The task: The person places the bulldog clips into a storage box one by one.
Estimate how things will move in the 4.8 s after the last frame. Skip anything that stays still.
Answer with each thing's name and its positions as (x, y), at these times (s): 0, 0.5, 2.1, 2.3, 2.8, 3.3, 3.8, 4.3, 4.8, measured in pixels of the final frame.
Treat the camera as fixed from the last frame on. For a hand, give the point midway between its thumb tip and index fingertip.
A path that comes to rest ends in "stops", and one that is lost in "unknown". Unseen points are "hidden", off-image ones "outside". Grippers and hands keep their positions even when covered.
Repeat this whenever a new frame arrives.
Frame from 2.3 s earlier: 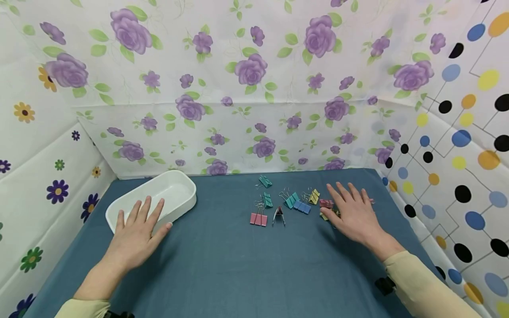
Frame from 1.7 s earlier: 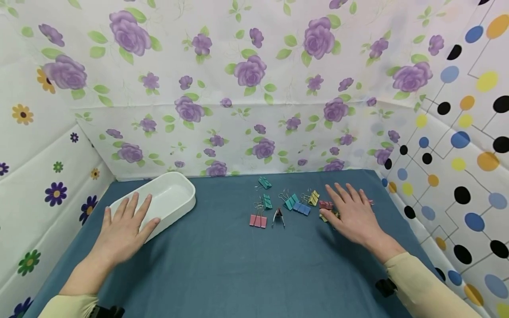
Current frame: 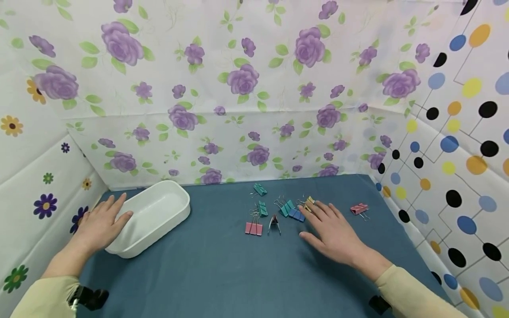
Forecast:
white plastic storage box: (147, 218) (147, 218) (153, 222) (159, 222) (169, 226) (169, 226) (170, 226) (174, 227) (181, 231)
left hand: (130, 201) (123, 199) (122, 219) (130, 223) (140, 236) (145, 216) (149, 213) (152, 216) (159, 219)
right hand: (296, 219) (285, 230) (282, 239) (284, 239) (286, 236) (292, 229) (310, 210) (326, 200) (342, 193)

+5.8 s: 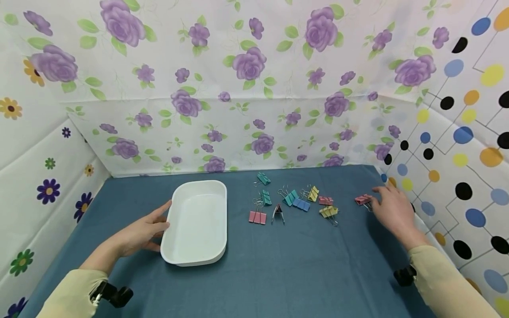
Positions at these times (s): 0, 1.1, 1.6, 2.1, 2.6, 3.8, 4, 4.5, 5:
pink bulldog clip: (363, 200) (363, 200) (362, 199) (362, 199) (359, 196) (333, 185) (329, 184) (319, 184) (306, 184)
right hand: (366, 194) (366, 199) (365, 199) (366, 195) (365, 192) (341, 181) (336, 180) (326, 179) (313, 179)

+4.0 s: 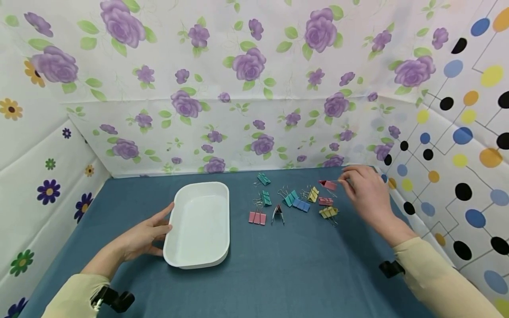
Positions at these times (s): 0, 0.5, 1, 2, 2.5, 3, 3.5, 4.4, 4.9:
pink bulldog clip: (328, 185) (319, 184) (306, 184) (284, 185) (273, 188) (267, 192) (262, 193) (235, 201) (221, 212)
right hand: (335, 180) (325, 180) (313, 179) (290, 179) (280, 182) (274, 185) (269, 186) (243, 192) (227, 202)

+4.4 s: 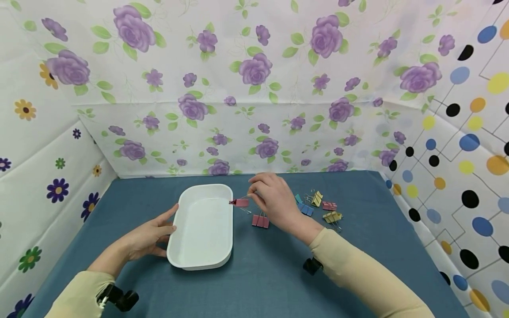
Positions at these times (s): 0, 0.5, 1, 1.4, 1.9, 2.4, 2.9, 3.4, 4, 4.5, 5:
pink bulldog clip: (239, 203) (225, 214) (216, 219) (217, 234) stops
right hand: (247, 194) (231, 204) (222, 209) (216, 210) (220, 205) unknown

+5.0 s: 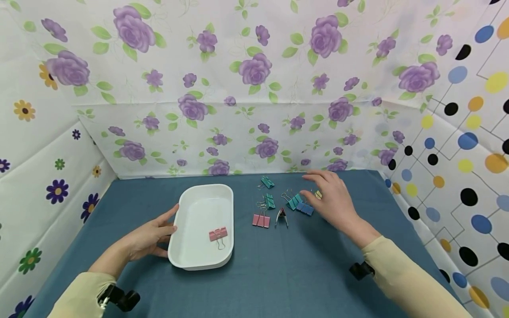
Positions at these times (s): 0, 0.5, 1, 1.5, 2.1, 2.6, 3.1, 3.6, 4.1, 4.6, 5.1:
right hand: (298, 185) (312, 184) (323, 182) (334, 188) (343, 197) (343, 207) (341, 214) stops

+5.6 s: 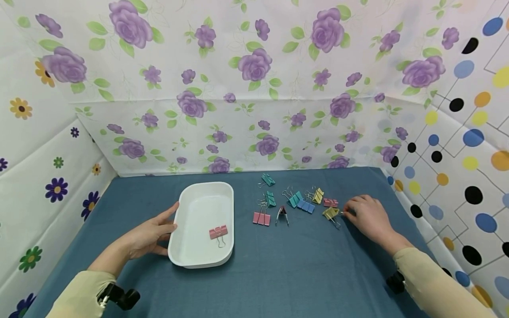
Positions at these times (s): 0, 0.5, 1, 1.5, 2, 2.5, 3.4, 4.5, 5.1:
yellow bulldog clip: (331, 213) (331, 214) (332, 211) (331, 202) (330, 195) (325, 192) (308, 187) (279, 179) (258, 181)
right hand: (338, 212) (338, 211) (338, 209) (338, 199) (338, 194) (333, 190) (317, 184) (288, 175) (268, 175)

